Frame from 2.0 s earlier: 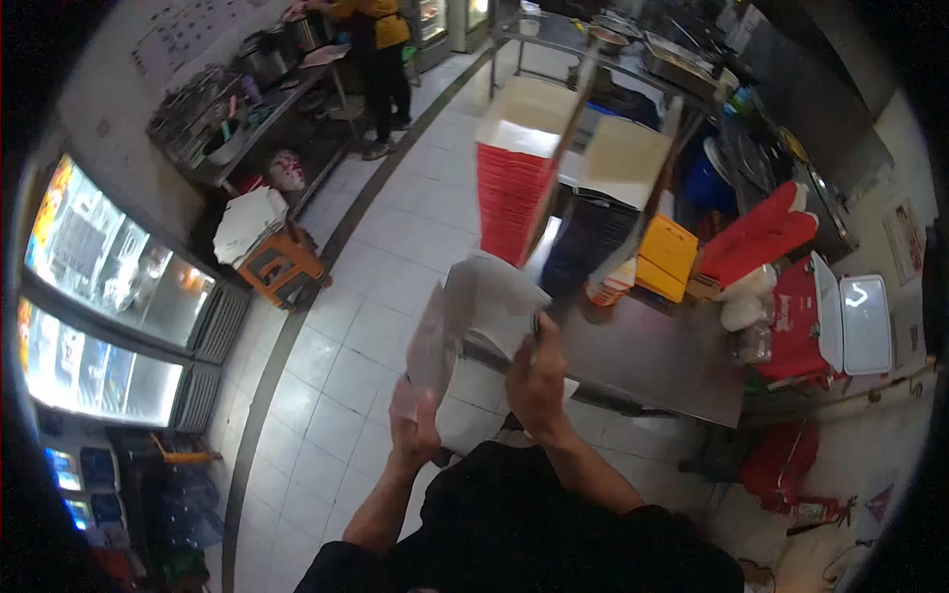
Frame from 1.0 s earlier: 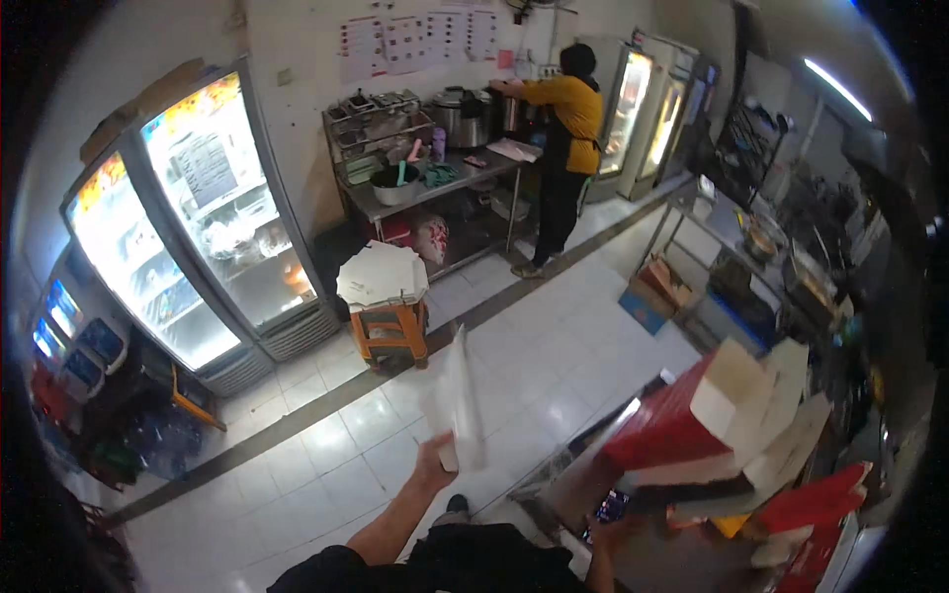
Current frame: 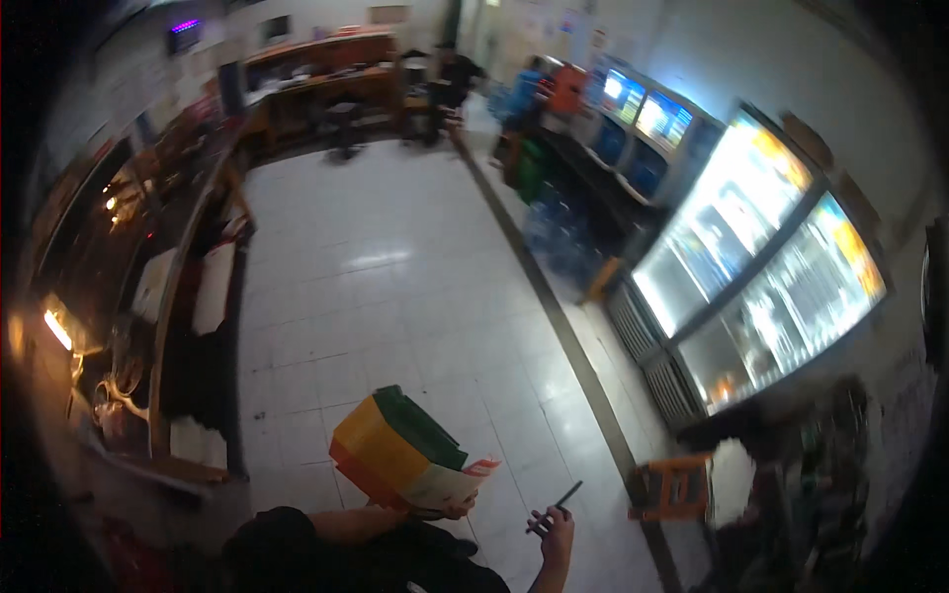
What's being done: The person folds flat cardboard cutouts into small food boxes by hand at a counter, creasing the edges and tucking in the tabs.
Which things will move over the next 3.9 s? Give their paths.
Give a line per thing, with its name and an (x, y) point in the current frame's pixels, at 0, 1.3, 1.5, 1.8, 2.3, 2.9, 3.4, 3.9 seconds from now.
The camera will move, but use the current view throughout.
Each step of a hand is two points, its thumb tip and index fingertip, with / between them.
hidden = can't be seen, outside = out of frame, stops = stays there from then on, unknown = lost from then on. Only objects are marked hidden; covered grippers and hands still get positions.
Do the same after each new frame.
black smartphone: (556, 506) (340, 219) (317, 230) (312, 221) (191, 219) (188, 208) stops
printed cardboard food box cutout: (403, 455) (294, 253) (264, 229) (238, 203) (229, 187) (229, 186) (206, 175) (201, 189)
flat white cardboard box cutout: (403, 455) (274, 225) (249, 207) (225, 184) (211, 164) (213, 159) (201, 162) (197, 176)
left hand: (470, 525)/(477, 524) (287, 231)/(294, 236) (261, 209)/(265, 214) (234, 189)/(239, 194) (215, 195)/(214, 202) (211, 197)/(208, 205) (190, 192)/(182, 191) (186, 196)/(186, 198)
right hand: (553, 516)/(553, 516) (339, 226)/(347, 228) (318, 238)/(327, 237) (309, 224)/(316, 229) (203, 220)/(196, 214) (202, 183)/(206, 195) (212, 166)/(210, 173) (213, 183)/(213, 183)

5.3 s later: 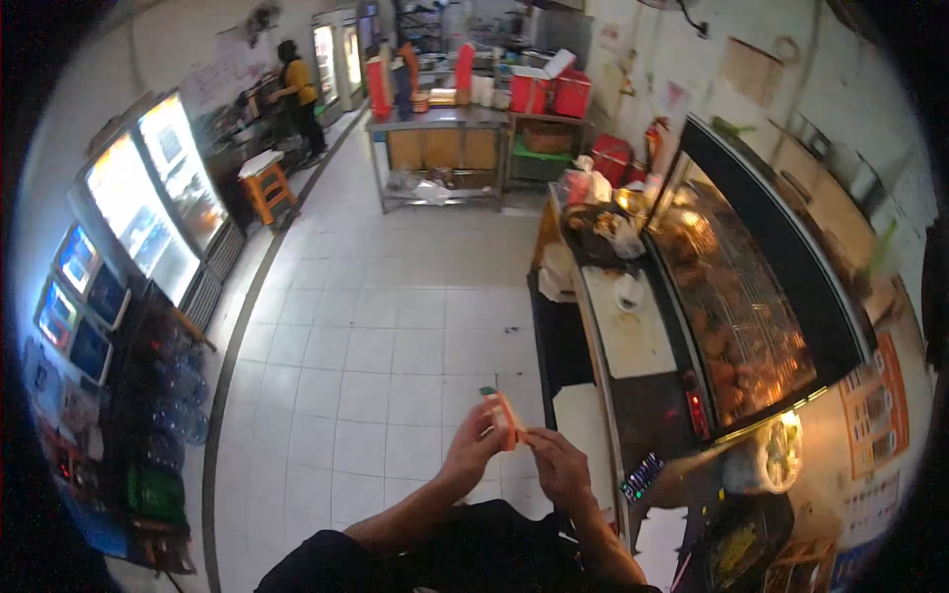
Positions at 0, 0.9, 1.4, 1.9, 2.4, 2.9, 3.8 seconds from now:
printed cardboard food box cutout: (501, 418) (378, 326) (381, 353) (379, 362) (396, 363) (405, 434) (384, 357)
left hand: (508, 427)/(505, 403) (415, 359)/(411, 345) (413, 382)/(410, 367) (407, 393)/(402, 378) (398, 388)/(376, 355) (394, 409)/(395, 409) (352, 334)/(370, 331)
right hand: (539, 447)/(531, 435) (430, 358)/(433, 350) (425, 383)/(427, 373) (416, 399)/(416, 383) (412, 396)/(422, 379) (437, 440)/(429, 430) (466, 332)/(475, 313)

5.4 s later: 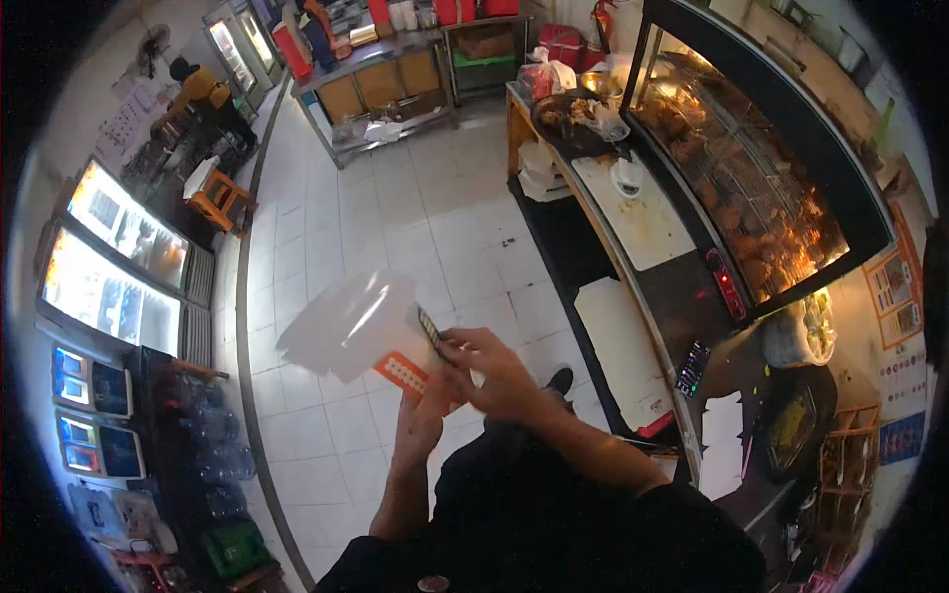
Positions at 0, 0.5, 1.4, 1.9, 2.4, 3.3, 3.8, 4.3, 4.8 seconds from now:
printed cardboard food box cutout: (368, 329) (427, 324) (465, 318) (465, 316) (453, 329) (488, 311) (566, 309) (596, 342) (578, 348)
left hand: (438, 368)/(450, 360) (416, 350)/(401, 338) (455, 366)/(452, 361) (469, 377)/(460, 382) (459, 378)/(455, 381) (479, 368)/(474, 362) (554, 374)/(551, 371) (563, 393)/(559, 392) (570, 404)/(570, 374)
right hand: (456, 363)/(447, 343) (482, 356)/(478, 351) (485, 355)/(497, 349) (487, 362)/(491, 350) (476, 371)/(483, 360) (494, 364)/(504, 360) (562, 368)/(561, 371) (612, 349)/(604, 355) (580, 367)/(573, 360)

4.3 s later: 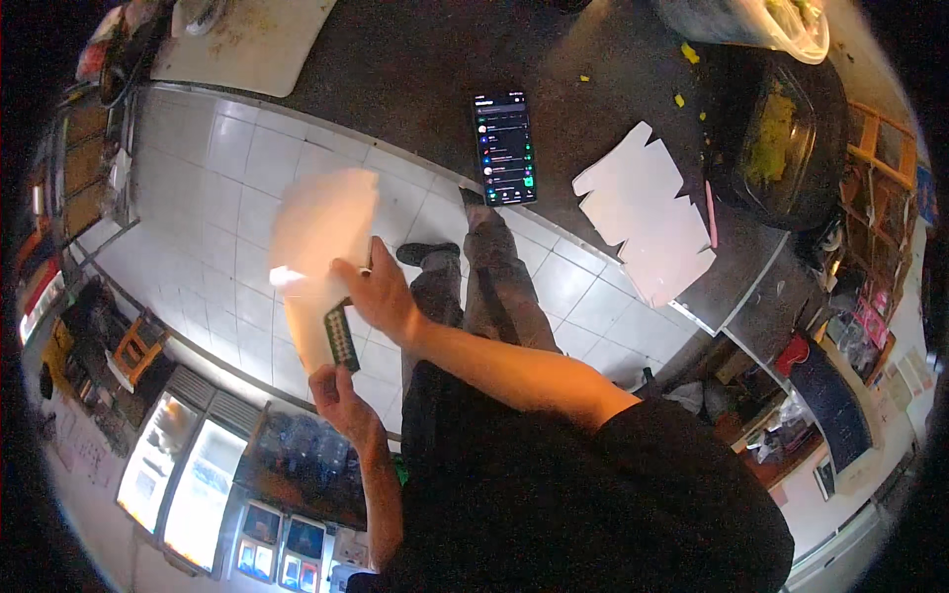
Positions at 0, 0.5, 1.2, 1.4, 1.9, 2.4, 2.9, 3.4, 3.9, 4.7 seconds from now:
black smartphone: (504, 148) (504, 148) (504, 148) (504, 148) (511, 133) (494, 132) (670, 492) (718, 483) (736, 460) (733, 438)
printed cardboard food box cutout: (322, 259) (306, 302) (359, 389) (357, 359) (370, 367) (385, 378) (504, 393) (652, 420) (715, 412) (715, 437)
left hand: (338, 368)/(336, 368) (351, 380)/(316, 364) (351, 370)/(351, 360) (343, 376)/(345, 361) (366, 380)/(364, 367) (380, 385)/(376, 371) (523, 380)/(523, 373) (664, 417)/(663, 414) (723, 410)/(722, 409) (719, 437)/(717, 434)
right hand: (336, 266)/(349, 255) (327, 324)/(322, 306) (357, 382)/(321, 358) (386, 298)/(388, 261) (501, 175)/(560, 142) (483, 170)/(520, 140) (650, 513)/(683, 454) (709, 491)/(722, 466) (729, 462)/(734, 449) (726, 437)/(723, 433)

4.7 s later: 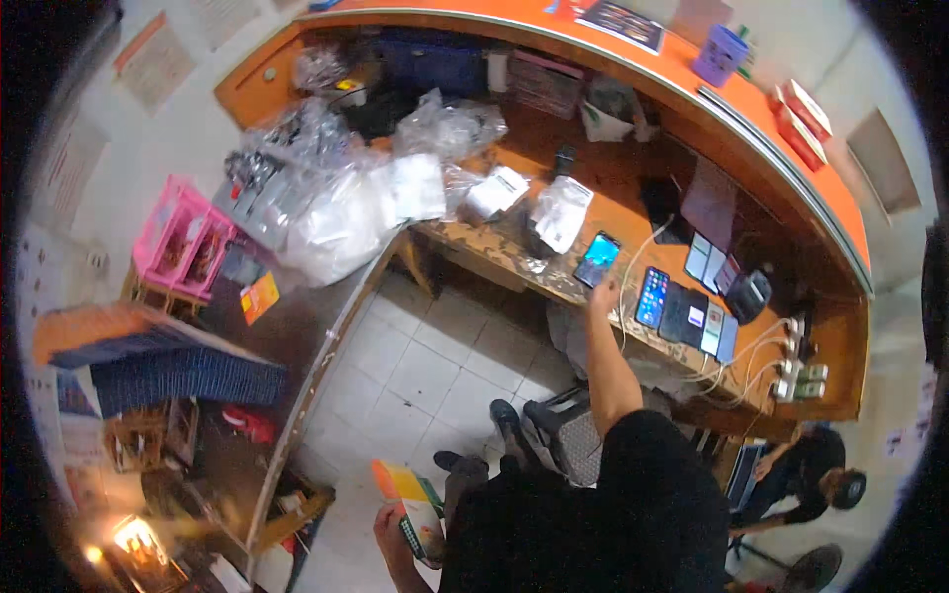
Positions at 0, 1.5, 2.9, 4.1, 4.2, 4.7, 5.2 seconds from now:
printed cardboard food box cutout: (412, 508) outside outside hidden hidden hidden hidden
left hand: (399, 510)/(402, 508) outside outside unknown
right hand: (603, 274)/(601, 277) outside outside unknown

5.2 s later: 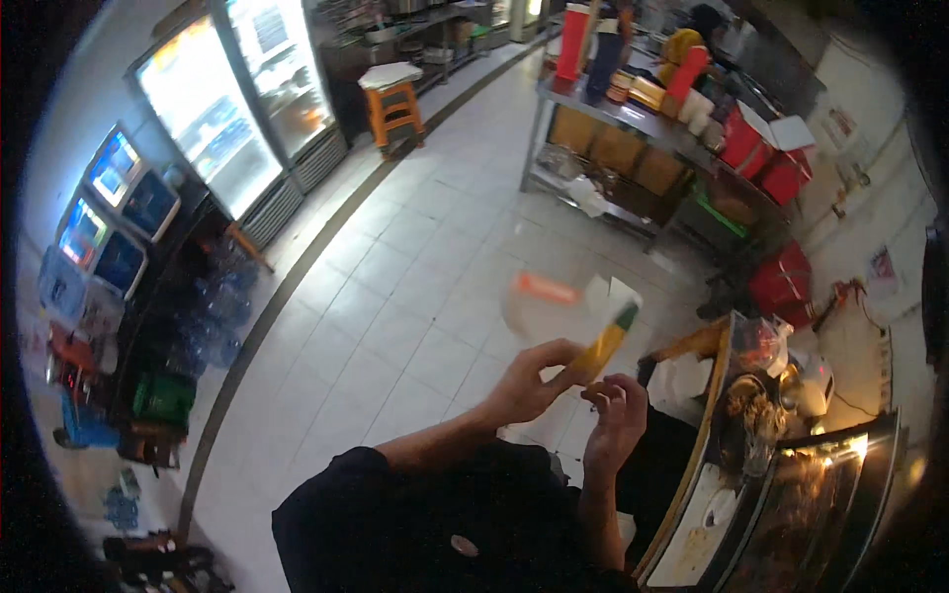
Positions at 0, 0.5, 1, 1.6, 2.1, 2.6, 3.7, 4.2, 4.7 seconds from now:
printed cardboard food box cutout: (575, 323) (625, 359) (569, 294) (574, 306) (533, 367) (557, 353) (632, 535) (496, 408) (503, 409)
left hand: (577, 364)/(584, 354) (598, 409)/(599, 396) (579, 357)/(585, 349) (583, 380)/(593, 367) (589, 384)/(593, 370) (588, 381)/(585, 370) (632, 537)/(641, 523) (514, 415)/(507, 411) (565, 444)/(561, 437)
right hand: (609, 399)/(612, 383) (619, 398)/(622, 388) (583, 389)/(590, 389) (593, 388)/(598, 379) (609, 388)/(616, 377) (609, 395)/(617, 387) outside outside outside

